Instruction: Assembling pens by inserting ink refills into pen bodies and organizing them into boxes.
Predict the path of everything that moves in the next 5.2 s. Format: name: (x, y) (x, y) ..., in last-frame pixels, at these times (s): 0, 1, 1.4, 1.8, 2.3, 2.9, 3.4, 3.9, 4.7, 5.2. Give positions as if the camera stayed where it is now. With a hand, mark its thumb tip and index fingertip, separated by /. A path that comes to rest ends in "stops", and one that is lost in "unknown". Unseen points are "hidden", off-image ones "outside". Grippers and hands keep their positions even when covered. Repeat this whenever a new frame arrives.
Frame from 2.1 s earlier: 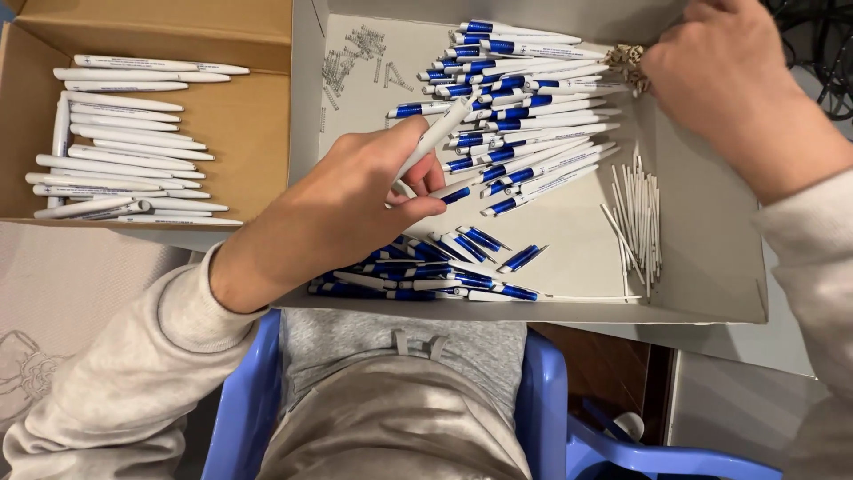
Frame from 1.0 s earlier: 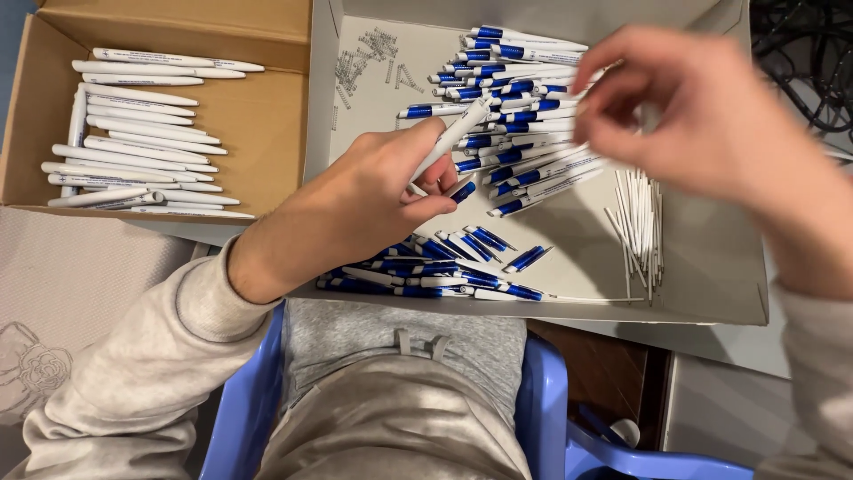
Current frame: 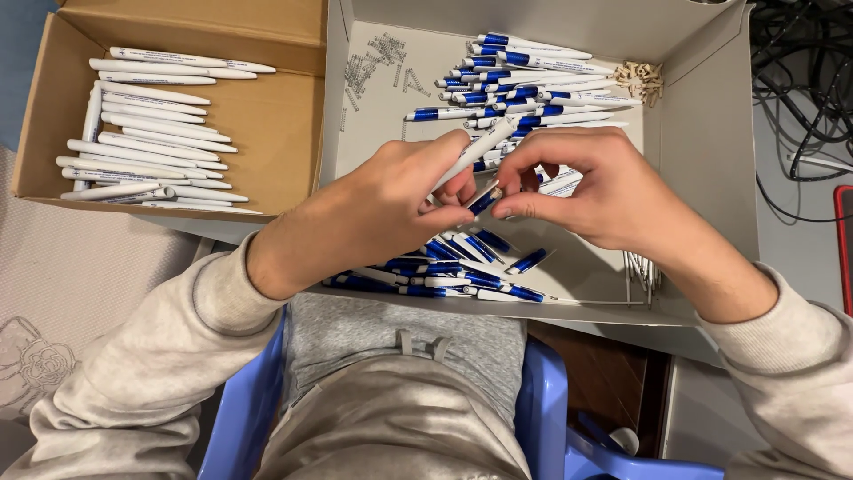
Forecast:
white pen barrel: (472, 153) (472, 164) (474, 152) (472, 160) (470, 163) (462, 166) (464, 164) (462, 168) stops
blue pen cap with white clip: (484, 200) (550, 148) (568, 138) (558, 151) (553, 154) (532, 159) (530, 158) (528, 165) stops
left hand: (472, 219)/(442, 200) (473, 186)/(452, 190) (464, 162)/(473, 165) (466, 169)/(473, 168) (466, 172)/(472, 173) (465, 179)/(473, 168) (464, 169)/(473, 178) (467, 174)/(469, 177) stops
right hand: (496, 213)/(505, 193) (559, 143)/(546, 136) (549, 150)/(545, 128) (540, 162)/(538, 140) (536, 166)/(533, 144) (535, 153)/(525, 142) (532, 155)/(528, 173) (530, 160)/(529, 178) (528, 179)/(524, 159) (524, 189)/(518, 159)

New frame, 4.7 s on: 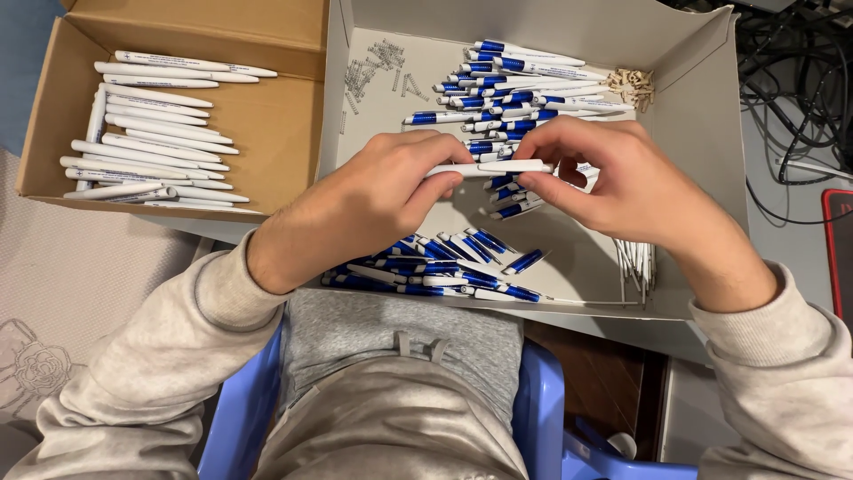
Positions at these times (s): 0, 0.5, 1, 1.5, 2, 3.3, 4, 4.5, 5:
white pen barrel: (457, 169) (457, 172) (458, 173) (460, 174) (459, 175) (459, 177) (459, 177) (472, 184) (527, 143)
blue pen cap with white clip: (526, 167) (528, 170) (519, 173) (523, 172) (531, 173) (528, 170) (527, 172) (557, 133) (591, 89)
left hand: (462, 174)/(460, 182) (460, 176)/(461, 182) (459, 178)/(462, 184) (459, 182)/(460, 190) (459, 182)/(461, 192) (464, 179)/(449, 200) (461, 176)/(448, 200) (465, 193)/(428, 206) (469, 204)/(457, 214)
right hand: (523, 180)/(519, 161) (518, 190)/(512, 161) (530, 169)/(532, 198) (524, 179)/(523, 181) (521, 188)/(517, 170) (523, 190)/(520, 160) (517, 186)/(519, 161) (516, 186)/(515, 195) (598, 66)/(579, 71)

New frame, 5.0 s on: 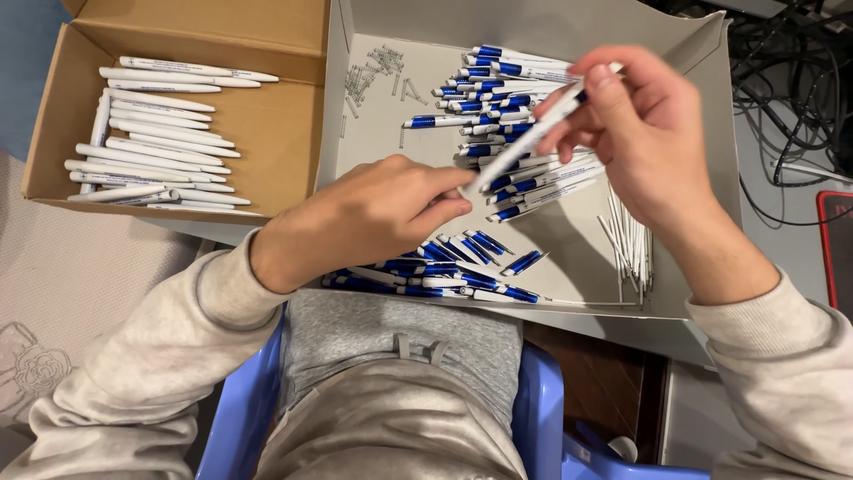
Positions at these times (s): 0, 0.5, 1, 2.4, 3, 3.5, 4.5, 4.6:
white pen barrel: (524, 144) (557, 156) (599, 139) hidden hidden hidden hidden hidden
blue pen cap with white clip: (586, 91) (617, 81) (645, 40) hidden hidden hidden hidden hidden
thin white ink refill: hidden hidden hidden hidden (608, 185) (571, 121) (537, 151) (537, 151)
left hand: (467, 204)/(456, 214) (446, 183)/(464, 192) (430, 234)/(426, 229) (425, 201)/(421, 199) (393, 131)/(382, 129) (412, 134)/(407, 145) (449, 151)/(446, 158) (449, 151)/(446, 158)
right hand: (593, 69)/(575, 73) (630, 48)/(600, 35) (651, 15)/(618, 22) (598, 220)/(612, 226) (635, 154)/(636, 155) (615, 124)/(591, 113) (589, 152)/(579, 153) (589, 153)/(580, 154)

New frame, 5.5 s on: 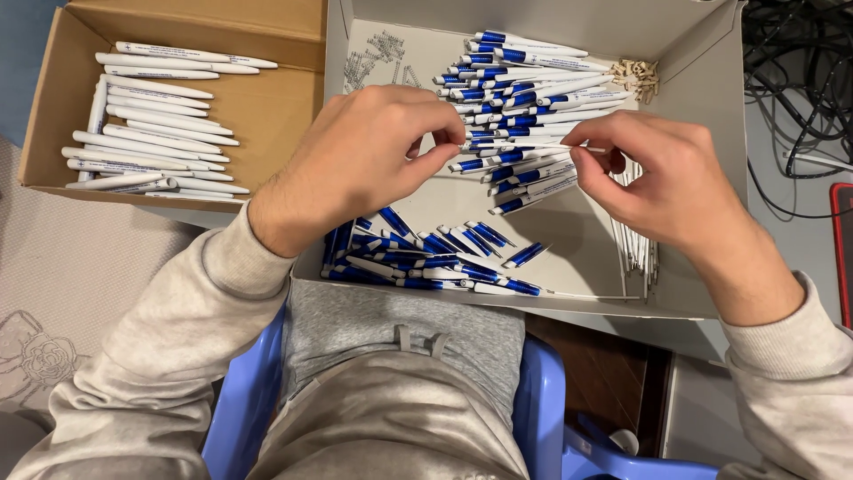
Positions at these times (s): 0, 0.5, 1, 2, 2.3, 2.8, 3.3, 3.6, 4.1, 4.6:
thin white ink refill: (536, 145) (525, 165) (521, 170) (518, 170) (538, 151) (537, 151) (539, 154) (539, 156) (549, 150) (550, 160)
small metal spring: (467, 147) (475, 159) (479, 170) (494, 164) (508, 139) (509, 138) (511, 140) (510, 140) (517, 132) hidden
blue pen cap with white clip: hidden hidden hidden hidden hidden (406, 229) (415, 221) (429, 199) (458, 169) (418, 221)
left hand: (455, 142)/(448, 149) (461, 152)/(460, 155) (469, 171)/(461, 174) (479, 184)/(480, 149) (426, 182)/(425, 193) (381, 212)/(407, 225) (382, 200)/(399, 218) (411, 194)/(426, 196) (448, 180)/(452, 164) (399, 212)/(401, 216)
right hand: (574, 152)/(568, 150) (549, 172)/(553, 167) (551, 169)/(549, 171) (543, 178)/(539, 180) (553, 165)/(556, 163) (553, 167)/(557, 164) (555, 163)/(556, 166) (553, 161)/(555, 165) (568, 161)/(572, 161) (563, 165)/(558, 162)

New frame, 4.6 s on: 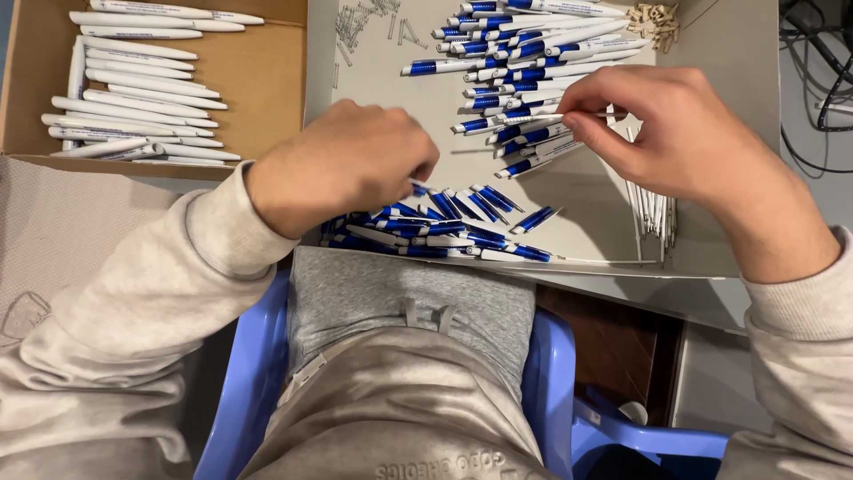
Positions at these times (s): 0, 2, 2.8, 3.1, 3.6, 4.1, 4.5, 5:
thin white ink refill: (560, 115) (582, 98) (607, 64) (600, 73) (594, 96) (587, 116) (564, 96) hidden
small metal spring: hidden hidden (568, 54) (556, 72) hidden hidden hidden hidden
blue pen cap with white clip: (420, 187) (395, 182) stops
white pen barrel: hidden outside (464, 61) (464, 66) (492, 89) (502, 131) (492, 121) (460, 100)
left hand: (400, 178)/(402, 182) outside (397, 51)/(429, 42) (397, 54)/(428, 51) (435, 97)/(455, 93) (446, 145)/(462, 135) (442, 141)/(453, 136) (413, 126)/(425, 115)
right hand: (575, 119)/(569, 116) (590, 100)/(588, 100) (624, 70)/(619, 71) (618, 76)/(616, 77) (580, 99)/(583, 95) (597, 110)/(579, 71) (593, 88)/(579, 92) (520, 202)/(496, 182)

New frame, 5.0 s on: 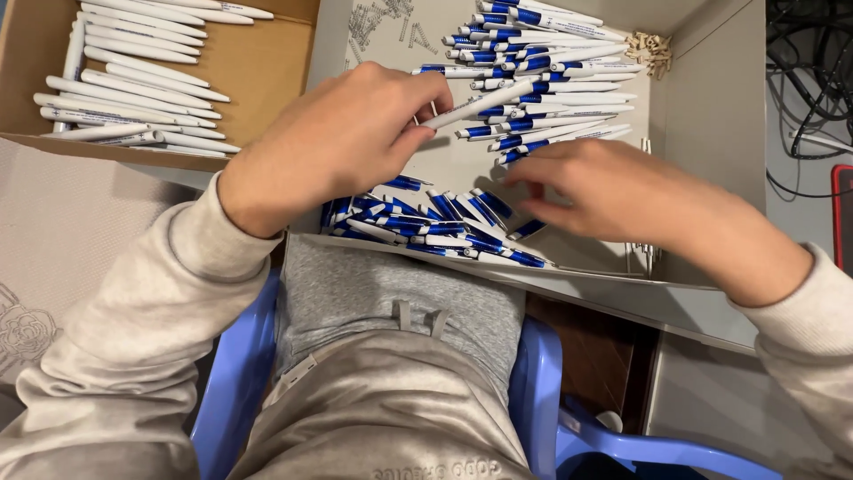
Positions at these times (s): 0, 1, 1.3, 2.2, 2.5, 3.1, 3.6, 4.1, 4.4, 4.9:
white pen barrel: (476, 105) (495, 122) (500, 145) (471, 112) (491, 82) (454, 95) (455, 100) (457, 101) (456, 102) (467, 101)
blue pen cap with white clip: hidden (607, 116) (599, 127) (560, 130) (547, 142) (480, 141) (478, 142) (477, 151) stops
small beige plunger: hidden hidden hidden hidden hidden hidden hidden hidden (529, 120) (505, 137)
left hand: (428, 128)/(439, 118) (447, 150)/(471, 136) (435, 169)/(449, 165) (459, 138)/(451, 151) (511, 182)/(474, 136) (465, 161)/(435, 140) (460, 164)/(433, 144) (457, 166)/(434, 144) (466, 169)/(439, 143) (466, 178)/(449, 153)
right hand: (525, 208)/(502, 188) (592, 111)/(628, 106) (582, 128)/(614, 121) (567, 144)/(569, 123) (552, 161)/(549, 131) (676, 46)/(670, 57) (657, 74)/(673, 73) (677, 39)/(692, 43) (543, 120)/(543, 116) (510, 145)/(509, 141)

